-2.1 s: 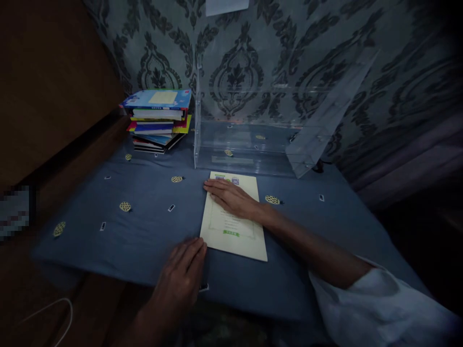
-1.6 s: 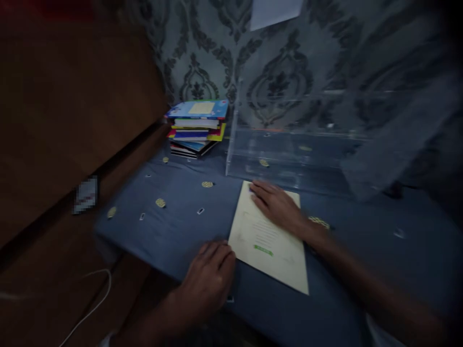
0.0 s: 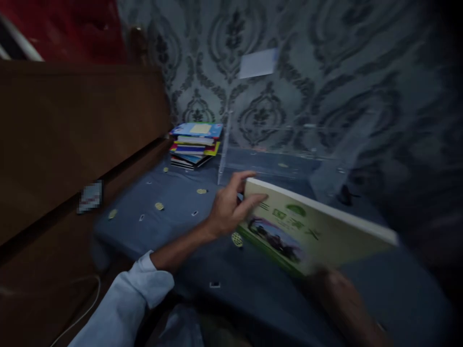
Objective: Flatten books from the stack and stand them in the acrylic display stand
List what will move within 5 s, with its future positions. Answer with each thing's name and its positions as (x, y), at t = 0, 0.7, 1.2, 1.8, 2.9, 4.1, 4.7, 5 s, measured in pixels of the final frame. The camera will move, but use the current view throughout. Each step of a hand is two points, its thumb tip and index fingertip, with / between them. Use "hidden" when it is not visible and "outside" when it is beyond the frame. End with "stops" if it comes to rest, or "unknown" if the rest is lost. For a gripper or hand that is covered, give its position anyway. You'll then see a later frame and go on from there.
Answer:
cream and green illustrated book: (300, 227) (269, 246) (266, 244) stops
left hand: (266, 196)/(256, 176) (239, 209)/(241, 205) (241, 208)/(244, 205) (260, 215)/(268, 210) (278, 217)/(298, 215) (278, 228)/(302, 229) (281, 242)/(310, 247) (284, 253)/(310, 258)

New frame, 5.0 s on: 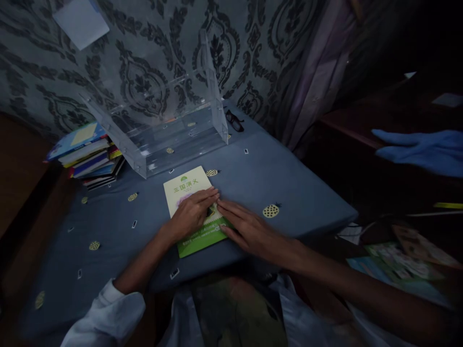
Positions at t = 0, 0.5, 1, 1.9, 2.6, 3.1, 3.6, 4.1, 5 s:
left hand: (208, 205)/(223, 196) (211, 218)/(230, 210) (216, 240)/(238, 230) (180, 212)/(190, 198) (165, 197)/(171, 184) (164, 207)/(170, 194) (236, 257)/(238, 236) (230, 267)/(229, 256) (186, 281)/(191, 263)
right hand: (222, 226)/(211, 207) (229, 245)/(217, 221) (243, 269)/(228, 245) (187, 228)/(177, 219) (168, 212)/(161, 204) (169, 216)/(160, 212) (215, 216)/(204, 215) (212, 246)/(200, 245) (172, 255)/(169, 250)

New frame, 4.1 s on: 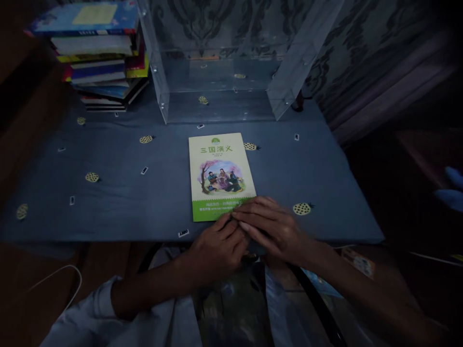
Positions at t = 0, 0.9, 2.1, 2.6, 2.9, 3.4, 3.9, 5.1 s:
left hand: (249, 246)/(248, 235) (198, 245)/(208, 231) (198, 239)/(212, 227) (199, 219)/(207, 204) (194, 180)/(198, 163) (198, 154)/(198, 140) (197, 153)/(198, 140) (225, 157)/(227, 138)
right hand: (242, 223)/(228, 218) (192, 218)/(185, 210) (202, 148)/(193, 142) (228, 144)/(221, 137) (233, 146)/(226, 136) (236, 150)/(229, 138) (246, 174)/(236, 160) (259, 230)/(248, 210)

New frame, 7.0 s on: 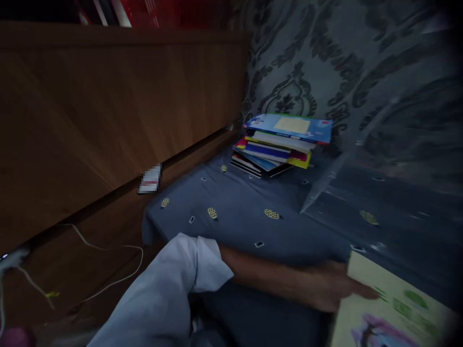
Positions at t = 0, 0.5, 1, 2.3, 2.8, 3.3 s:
cream and green illustrated book: hidden hidden outside (373, 334) outside (372, 346)

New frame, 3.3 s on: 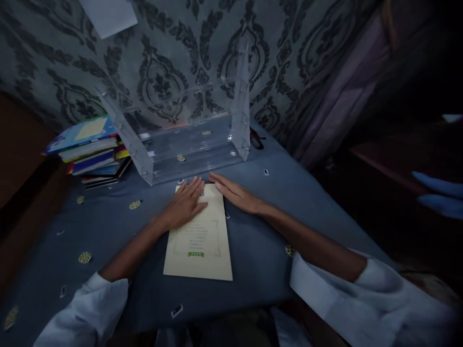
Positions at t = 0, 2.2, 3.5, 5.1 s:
cream and green illustrated book: (199, 228) (214, 211) outside (205, 18)
left hand: (208, 204)/(206, 184) (175, 227)/(167, 200) outside (179, 34)/(173, 35)
right hand: (214, 184)/(205, 173) (256, 224)/(239, 197) outside outside/(238, 17)

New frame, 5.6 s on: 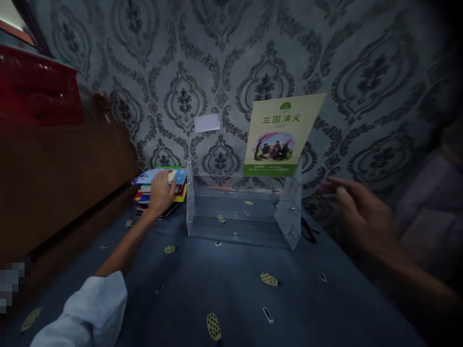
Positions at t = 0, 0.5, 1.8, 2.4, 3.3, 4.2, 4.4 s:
blue book with pale yellow text panel: (162, 176) (161, 176) (171, 315) (226, 306) (240, 313) (230, 312) (236, 316)
left hand: (176, 180)/(174, 172) (182, 186)/(177, 179) outside outside (205, 313)/(211, 279) (233, 273)/(231, 254) (261, 296)/(251, 265)
right hand: (332, 187)/(321, 180) (264, 250)/(254, 244) (216, 291)/(207, 283) (241, 292)/(233, 280) (258, 296)/(247, 285) (277, 298)/(265, 290) (284, 283)/(273, 277)

